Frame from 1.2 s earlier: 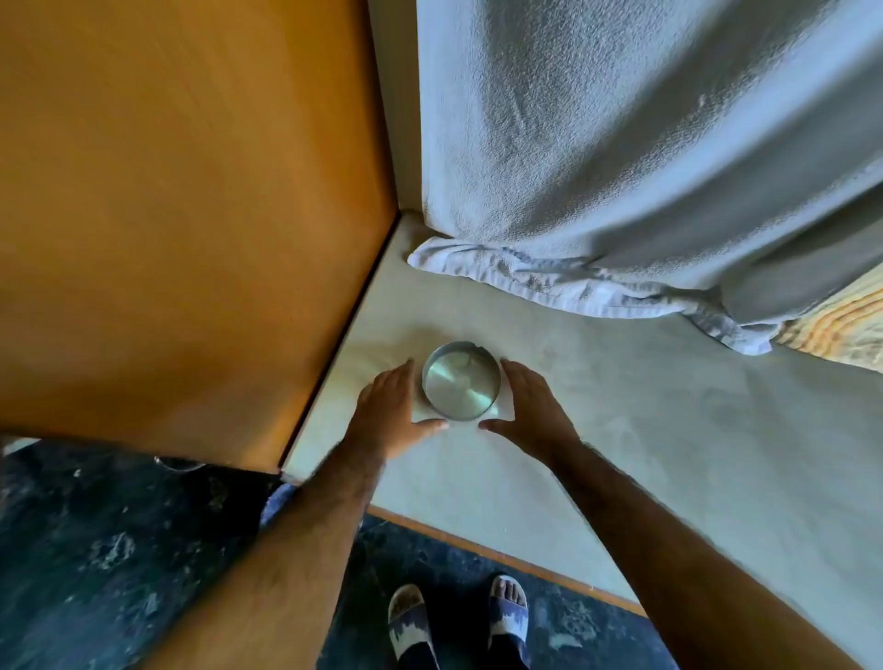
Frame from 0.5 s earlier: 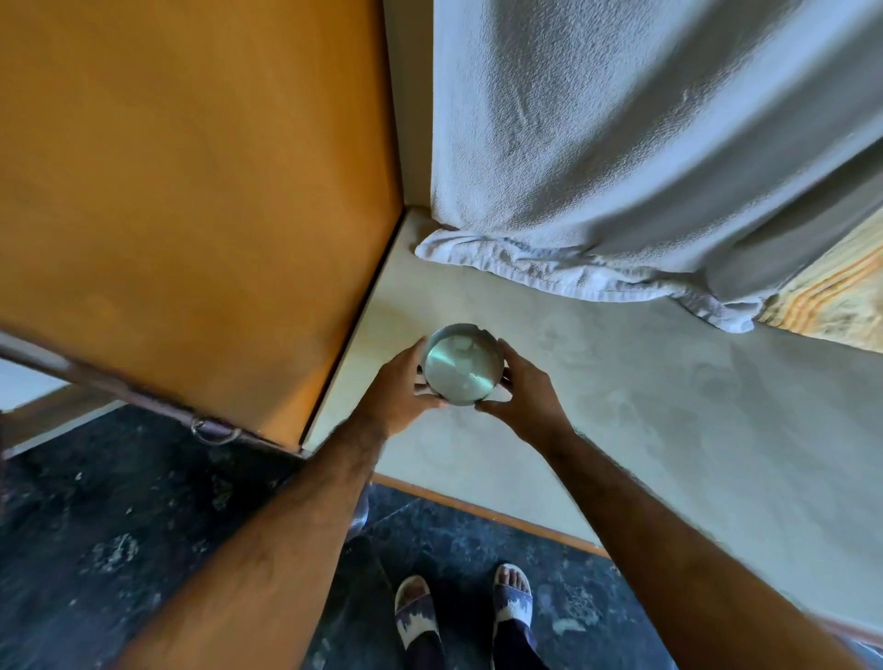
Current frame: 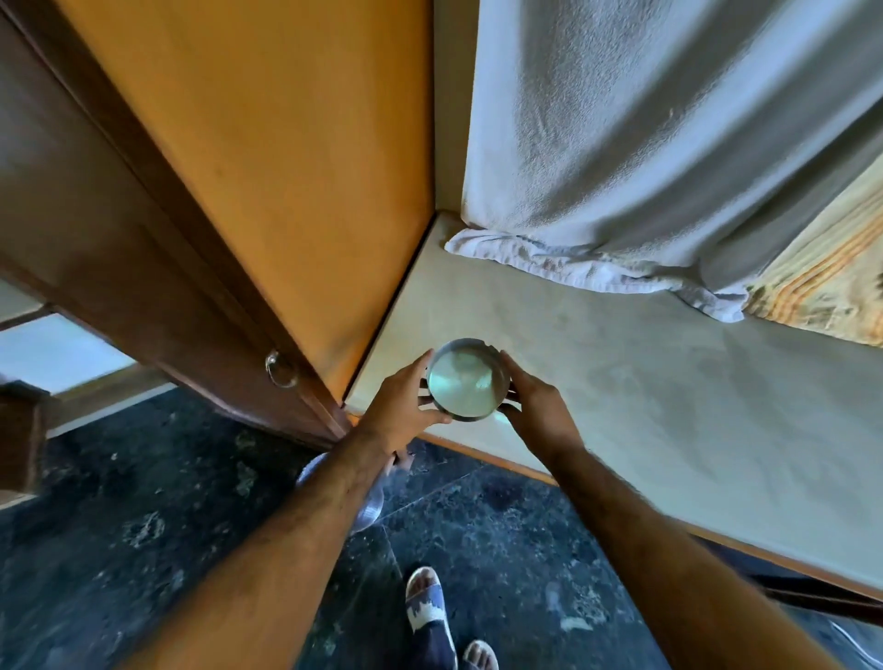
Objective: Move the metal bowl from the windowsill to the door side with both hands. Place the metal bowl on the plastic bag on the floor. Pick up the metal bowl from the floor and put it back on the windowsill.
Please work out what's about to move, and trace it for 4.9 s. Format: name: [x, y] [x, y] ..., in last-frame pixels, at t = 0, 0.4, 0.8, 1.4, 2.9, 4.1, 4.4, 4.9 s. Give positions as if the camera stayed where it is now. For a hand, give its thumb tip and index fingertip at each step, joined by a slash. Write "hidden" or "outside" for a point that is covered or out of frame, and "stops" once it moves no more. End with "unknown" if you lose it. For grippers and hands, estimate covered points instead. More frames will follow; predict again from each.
round metal bowl (ashtray): [466, 380] [413, 440] [293, 484] [276, 494] [316, 466] [304, 497] [291, 492] [286, 469]
left hand: [451, 423]/[434, 353] [400, 492]/[378, 414] [270, 527]/[247, 452] [253, 518]/[247, 479] [299, 457]/[299, 474] [277, 499]/[276, 501] [264, 501]/[267, 495] [249, 478]/[251, 467]
right hand: [501, 407]/[499, 349] [454, 472]/[446, 407] [327, 503]/[317, 444] [305, 509]/[306, 473] [334, 458]/[338, 469] [332, 494]/[330, 482] [321, 488]/[319, 478] [314, 466]/[322, 457]

